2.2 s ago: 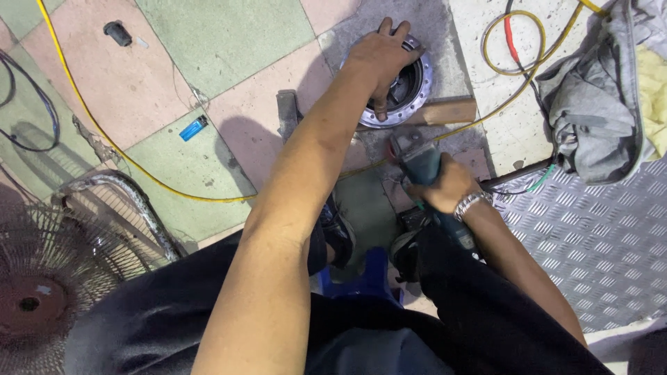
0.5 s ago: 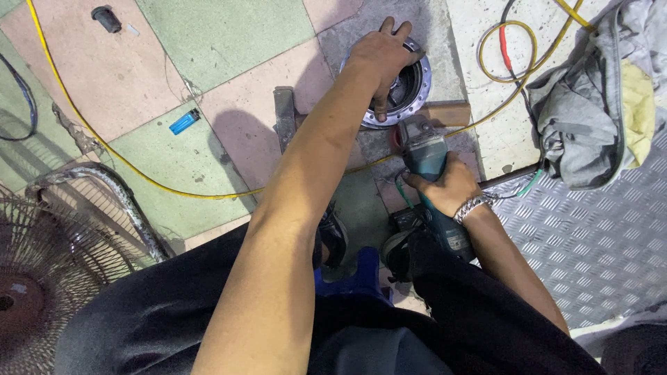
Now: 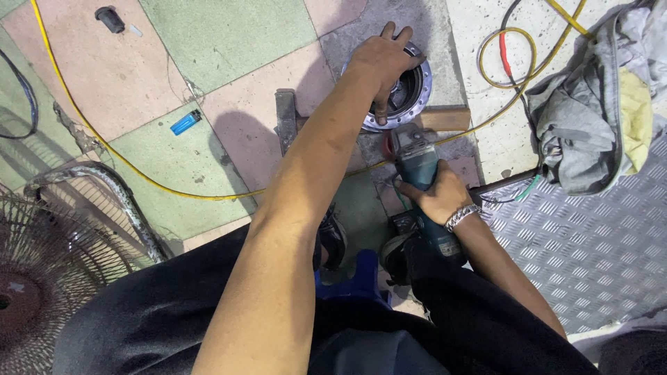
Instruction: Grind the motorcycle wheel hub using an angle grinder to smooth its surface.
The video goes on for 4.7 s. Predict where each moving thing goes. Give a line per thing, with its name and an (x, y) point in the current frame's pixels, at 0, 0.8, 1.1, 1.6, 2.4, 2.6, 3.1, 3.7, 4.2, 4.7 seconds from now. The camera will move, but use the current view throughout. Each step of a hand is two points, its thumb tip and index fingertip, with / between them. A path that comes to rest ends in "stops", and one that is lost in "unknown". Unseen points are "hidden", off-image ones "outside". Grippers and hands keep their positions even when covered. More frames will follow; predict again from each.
teal angle grinder: (422, 182) (427, 180) (427, 182) (429, 178) (433, 179) (435, 178) (447, 186) (434, 176) (435, 172) (432, 179)
right hand: (398, 185)/(429, 174) (403, 183)/(433, 168) (402, 184)/(433, 169) (407, 182)/(437, 168) (410, 184)/(441, 170) (412, 181)/(443, 164) (427, 193)/(455, 171) (414, 182)/(438, 164) (414, 178)/(443, 159) (411, 184)/(440, 166)

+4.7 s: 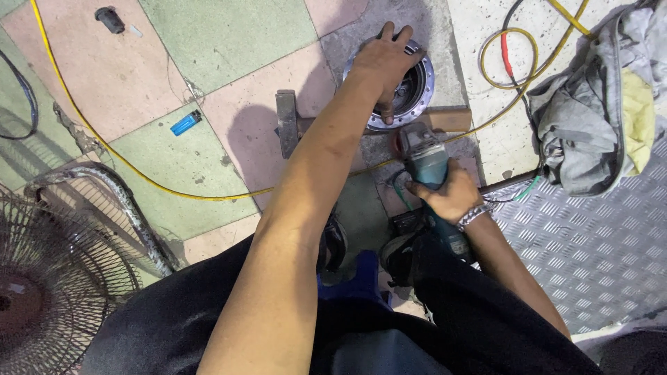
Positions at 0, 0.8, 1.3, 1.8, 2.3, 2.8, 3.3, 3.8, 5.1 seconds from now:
teal angle grinder: (432, 180) (433, 177) (431, 179) (428, 180) (439, 180) (430, 180) (428, 180) (427, 181) (447, 180)
right hand: (412, 186)/(440, 167) (409, 182)/(441, 167) (407, 182)/(438, 168) (404, 183)/(435, 167) (418, 184)/(448, 164) (406, 183)/(438, 169) (405, 183)/(437, 168) (404, 184)/(433, 169) (428, 190)/(457, 165)

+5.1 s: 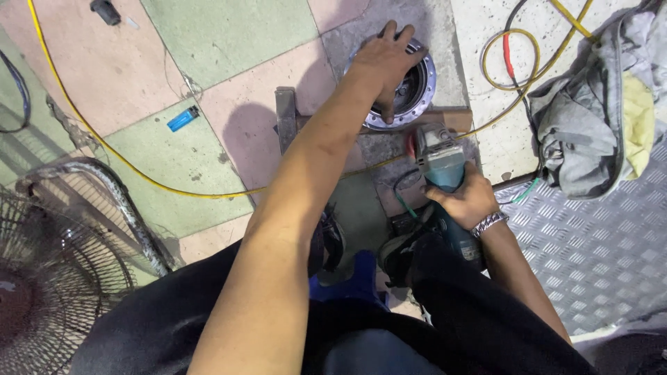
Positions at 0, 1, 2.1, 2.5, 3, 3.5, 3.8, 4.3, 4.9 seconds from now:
teal angle grinder: (447, 181) (445, 179) (441, 189) (444, 185) (443, 184) (432, 188) (441, 189) (440, 184) (441, 182)
silver motorcycle wheel hub: (390, 82) (403, 83) stops
left hand: (389, 120)/(427, 48) (385, 121)/(445, 58) (387, 120)/(446, 55) (391, 123)/(445, 53) (392, 123)/(445, 51) (392, 122)/(444, 51) (391, 123)/(443, 50) (396, 123)/(439, 45) (399, 121)/(438, 43)
right hand: (428, 191)/(457, 166) (425, 187)/(457, 163) (420, 198)/(449, 172) (423, 194)/(449, 165) (423, 195)/(450, 165) (411, 197)/(437, 171) (421, 200)/(449, 167) (420, 196)/(446, 165) (420, 191)/(447, 164)

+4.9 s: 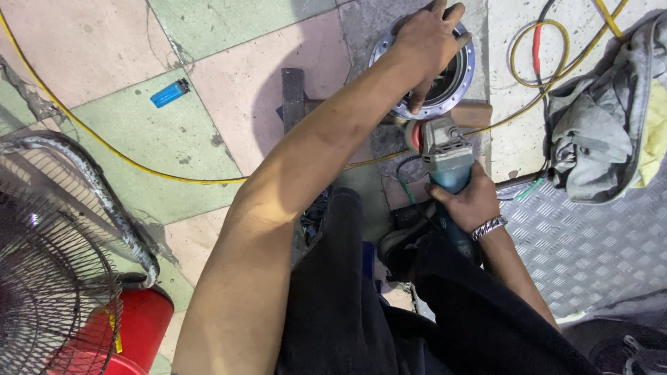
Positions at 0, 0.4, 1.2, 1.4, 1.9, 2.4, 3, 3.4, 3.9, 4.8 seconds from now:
left hand: (419, 115)/(469, 30) (417, 116)/(469, 28) (416, 116)/(467, 28) (416, 116)/(467, 29) (417, 116)/(467, 30) (418, 117)/(465, 25) (416, 114)/(465, 24) (418, 114)/(463, 22) (421, 111)/(461, 18) (428, 114)/(455, 17)

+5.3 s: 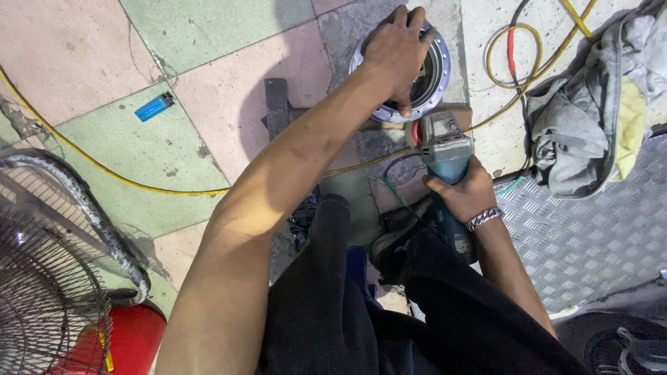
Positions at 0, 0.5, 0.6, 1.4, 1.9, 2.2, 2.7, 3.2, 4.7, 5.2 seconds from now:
teal angle grinder: (450, 172) (449, 172) (449, 172) (457, 167) (454, 166) (446, 172) (429, 181) (435, 177) (443, 179) (454, 166)
left hand: (409, 118)/(437, 27) (411, 117)/(436, 27) (410, 117)/(436, 27) (409, 119)/(436, 28) (407, 118)/(437, 28) (408, 120)/(437, 28) (412, 116)/(431, 25) (414, 116)/(434, 25) (388, 117)/(418, 33) (398, 115)/(393, 78)
right hand: (429, 181)/(457, 159) (427, 181)/(451, 158) (427, 180)/(451, 158) (435, 167)/(459, 147) (434, 167)/(458, 146) (426, 178)/(449, 155) (410, 189)/(431, 163) (415, 186)/(439, 162) (424, 191)/(448, 160) (433, 174)/(462, 156)

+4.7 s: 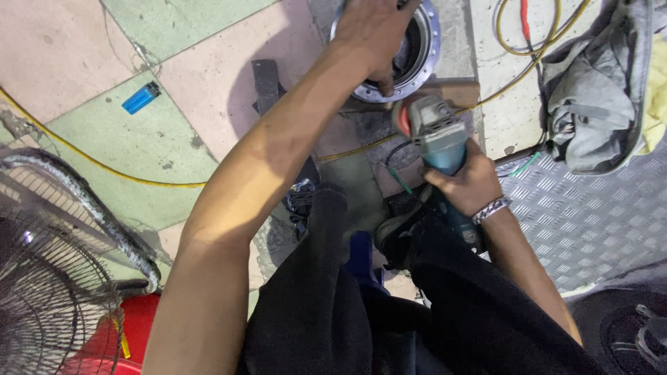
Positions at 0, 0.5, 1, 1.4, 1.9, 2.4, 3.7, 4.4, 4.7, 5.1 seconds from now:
teal angle grinder: (448, 160) (459, 146) (455, 144) (453, 146) (449, 162) (436, 166) (437, 172) (431, 164) stops
left hand: (386, 97)/outside (397, 94)/(390, 52) (393, 90)/(394, 38) (388, 92)/(395, 32) (388, 94)/outside (391, 96)/outside (391, 94)/(410, 2) (391, 96)/(392, 35) (389, 97)/(393, 38) (388, 95)/(399, 27)
right hand: (428, 174)/(453, 140) (437, 156)/(469, 135) (429, 154)/(461, 133) (428, 160)/(460, 137) (429, 176)/(461, 139) (418, 180)/(447, 147) (415, 182)/(446, 150) (409, 175)/(439, 145) stops

